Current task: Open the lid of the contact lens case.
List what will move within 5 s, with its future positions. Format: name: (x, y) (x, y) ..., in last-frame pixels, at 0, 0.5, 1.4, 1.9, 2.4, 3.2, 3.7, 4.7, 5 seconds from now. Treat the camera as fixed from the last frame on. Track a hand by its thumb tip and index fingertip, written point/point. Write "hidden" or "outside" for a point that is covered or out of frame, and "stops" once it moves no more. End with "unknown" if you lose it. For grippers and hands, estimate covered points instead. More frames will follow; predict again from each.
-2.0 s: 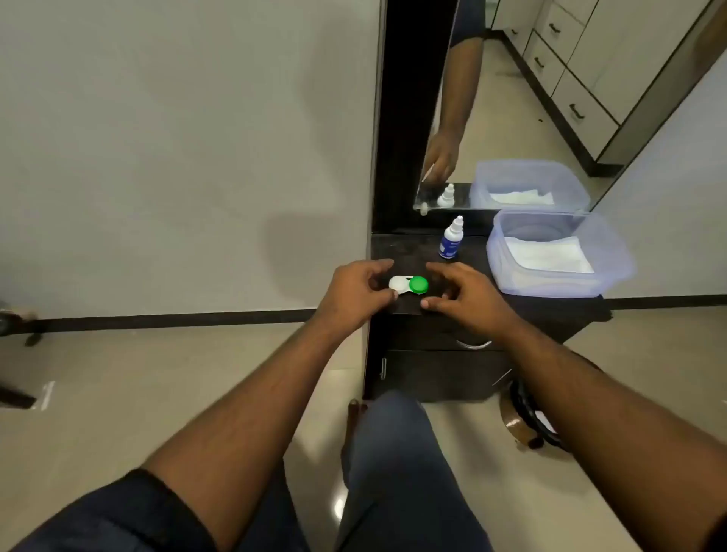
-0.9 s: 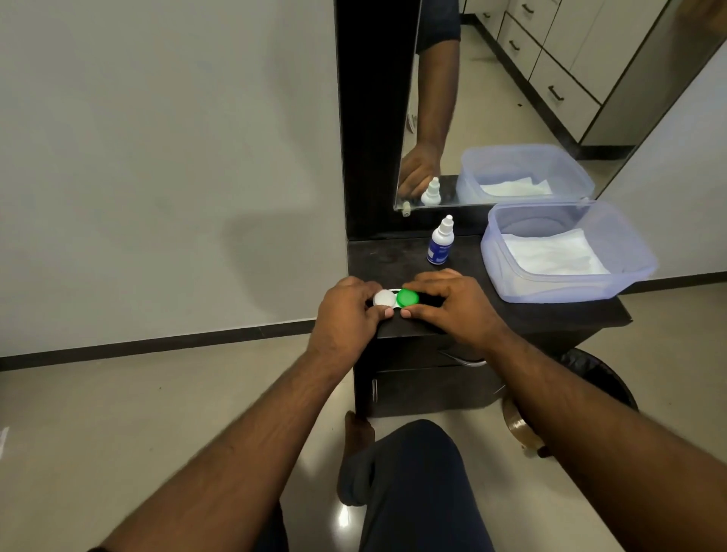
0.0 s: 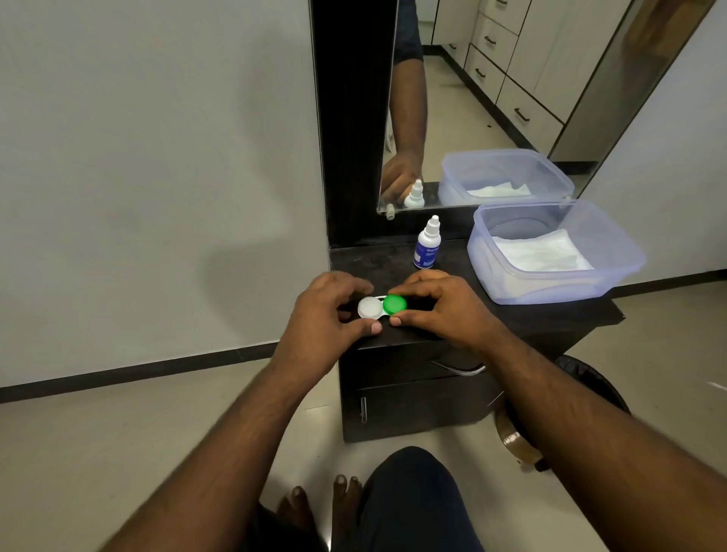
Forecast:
translucent white lens case lid: (370, 307) (371, 306) (358, 283) stops
green lens case lid: (394, 304) (395, 305) (398, 310) (397, 313) (396, 315) (398, 316) (398, 311) (392, 280) (394, 281)
left hand: (379, 323)/(374, 294) (386, 319)/(387, 285) (360, 261)/(356, 271) (378, 326)/(372, 297) (379, 324)/(377, 299) (379, 327)/(378, 302) (380, 327)/(377, 302) (381, 326)/(378, 305) (388, 321)/(381, 292)
right hand: (392, 319)/(387, 289) (393, 320)/(387, 292) (394, 326)/(390, 299) (393, 331)/(389, 304) (398, 326)/(384, 303) (397, 335)/(382, 290) (403, 327)/(389, 303) (406, 271)/(406, 261) (420, 333)/(418, 287)

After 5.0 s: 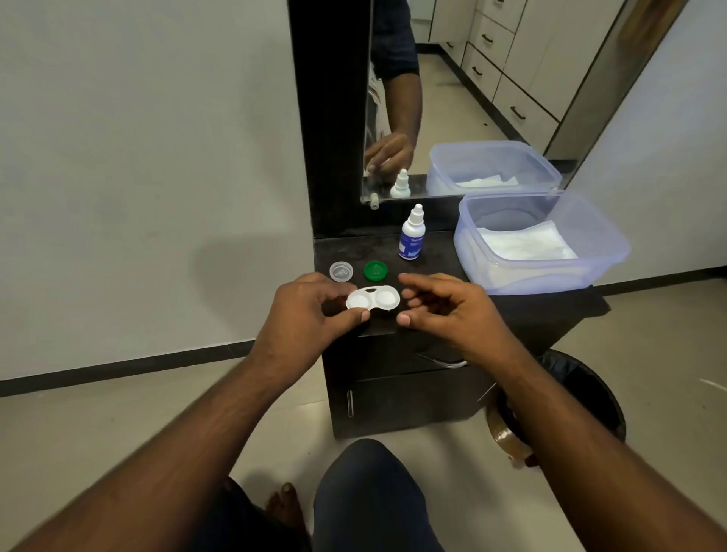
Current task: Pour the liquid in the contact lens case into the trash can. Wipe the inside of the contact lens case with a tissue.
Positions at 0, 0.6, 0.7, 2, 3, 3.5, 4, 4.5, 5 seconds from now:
white contact lens case: (373, 298) (528, 330) (566, 344) hidden (606, 359) (467, 316) (442, 306) (437, 299) (432, 294)
white tissue: (526, 242) (526, 242) (526, 242) (526, 242) (526, 242) (526, 242) (526, 242) (497, 244) (572, 172)
left hand: (367, 309)/(362, 280) (505, 346)/(497, 312) (530, 337)/(519, 325) (573, 302)/(617, 295) (573, 323)/(583, 317) (466, 305)/(463, 309) (441, 294)/(435, 300) (435, 289)/(431, 294) (429, 283)/(423, 289)
right hand: (401, 321)/(399, 275) (531, 350)/(543, 315) (571, 365)/(584, 331) (632, 369)/(620, 358) (610, 382)/(618, 343) (482, 335)/(477, 301) (503, 249)/(488, 229) (500, 251)/(492, 241) (573, 144)/(577, 133)

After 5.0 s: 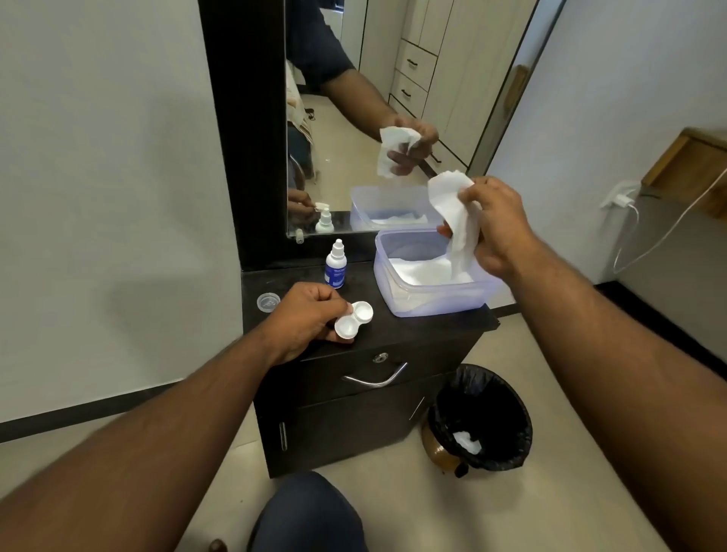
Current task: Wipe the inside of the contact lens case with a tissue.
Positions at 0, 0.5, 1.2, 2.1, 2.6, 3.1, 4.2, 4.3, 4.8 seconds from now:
white contact lens case: (354, 320) (310, 322) (316, 330) (310, 327) (309, 321) (315, 324) (309, 325) (309, 326) (318, 325)
white tissue: (457, 216) (354, 327) (329, 338) (354, 338) (318, 320) (329, 321) (327, 346) (328, 349) (329, 329)
left hand: (352, 310)/(347, 316) (300, 318)/(299, 318) (311, 321)/(312, 323) (303, 320)/(300, 320) (310, 309)/(310, 315) (311, 317)/(312, 322) (307, 313)/(321, 316) (308, 312)/(323, 314) (313, 333)/(327, 311)
right hand: (456, 195)/(458, 186) (345, 306)/(350, 310) (316, 346)/(311, 328) (370, 295)/(353, 291) (315, 332)/(310, 320) (325, 351)/(315, 333) (314, 326)/(313, 314) (314, 331)/(310, 318) (348, 365)/(322, 337)

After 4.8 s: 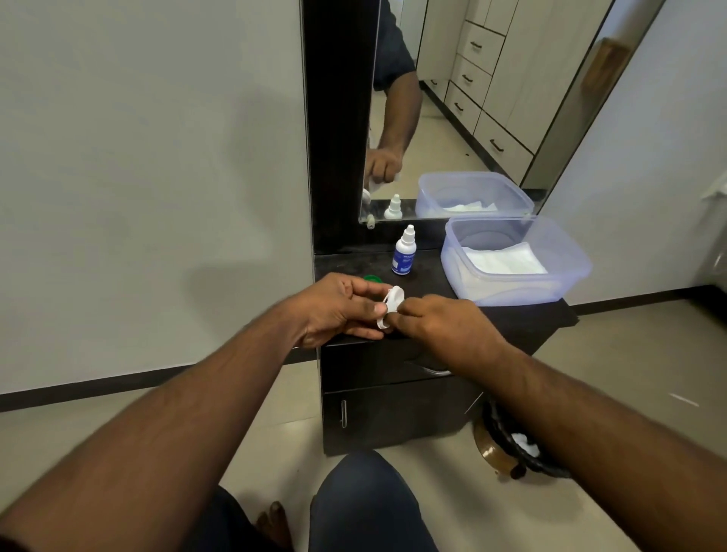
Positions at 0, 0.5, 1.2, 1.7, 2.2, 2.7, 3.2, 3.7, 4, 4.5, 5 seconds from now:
white tissue: (396, 313) (421, 355) (385, 307) (389, 312) (397, 362) (440, 333) (385, 305) (398, 307) (403, 351) (390, 291) (392, 306)
left hand: (386, 315)/(398, 295) (381, 302)/(389, 265) (377, 300)/(395, 291) (383, 307)/(399, 298) (381, 313)/(398, 289) (381, 303)/(400, 297) (381, 295)/(390, 310) (385, 305)/(397, 313) (382, 299)/(392, 305) (379, 297)/(387, 297) (385, 315)/(400, 293)
right hand: (416, 350)/(392, 320) (411, 323)/(399, 317) (385, 328)/(375, 310) (404, 331)/(388, 311) (379, 318)/(370, 312) (437, 308)/(439, 289) (400, 320)/(383, 303) (394, 334)/(379, 313) (385, 315)/(376, 307) (394, 301)/(385, 284) (390, 313)/(389, 306)

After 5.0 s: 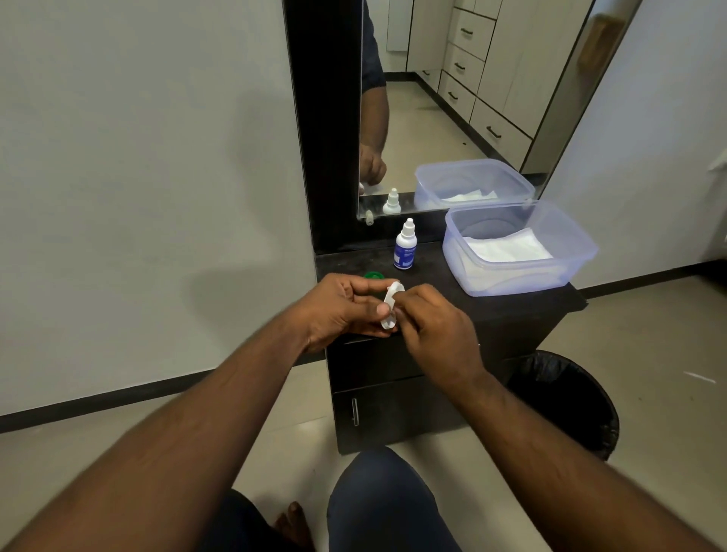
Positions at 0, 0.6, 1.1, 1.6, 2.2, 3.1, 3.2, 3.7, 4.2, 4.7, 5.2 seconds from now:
white contact lens case: (391, 306) (391, 297) (385, 300) (387, 304) (376, 286) (378, 295) (378, 295) (382, 298) (380, 299) (377, 294) (384, 302)
white tissue: (395, 302) (410, 342) (410, 337) (424, 343) (418, 343) (393, 318) (393, 318) (394, 321) (392, 317) (387, 309) (392, 317)
left hand: (389, 311)/(402, 287) (388, 315)/(391, 270) (384, 311)/(391, 275) (387, 320)/(390, 282) (376, 293)/(373, 269) (383, 297)/(379, 275) (382, 297)/(378, 275) (386, 301)/(382, 278) (385, 298)/(380, 278) (378, 295)/(375, 274) (385, 295)/(393, 280)
right hand: (393, 308)/(392, 302) (401, 301)/(398, 295) (400, 297)/(397, 292) (396, 301)/(393, 302) (402, 308)/(397, 302) (392, 306)/(389, 296) (392, 307)/(388, 296) (394, 310)/(390, 300) (391, 311)/(387, 302) (396, 322)/(391, 310) (405, 328)/(398, 323)

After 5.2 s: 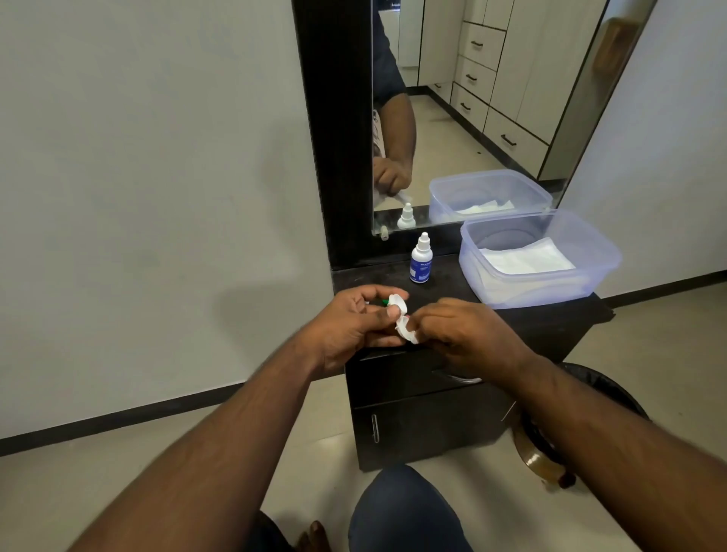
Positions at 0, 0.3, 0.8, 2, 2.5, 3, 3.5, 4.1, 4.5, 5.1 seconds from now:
white tissue: (409, 332) (408, 331) (424, 308) (413, 318) (411, 321) (409, 319) (409, 322) (410, 322) (411, 324) (407, 337)
left hand: (401, 311)/(409, 296) (399, 307)/(407, 289) (397, 313)/(399, 309) (393, 318)/(394, 317) (394, 319)/(395, 317) (389, 315)/(393, 316) (394, 318)/(395, 319) (394, 320)/(396, 320) (397, 320)/(402, 319) (394, 312)/(391, 312)
right hand: (422, 344)/(415, 339) (420, 339)/(416, 341) (438, 329)/(429, 317) (418, 319)/(402, 308) (416, 325)/(400, 311) (427, 313)/(409, 308) (408, 322)/(407, 310) (418, 322)/(419, 314) (421, 330)/(421, 326) (409, 305)/(415, 315)

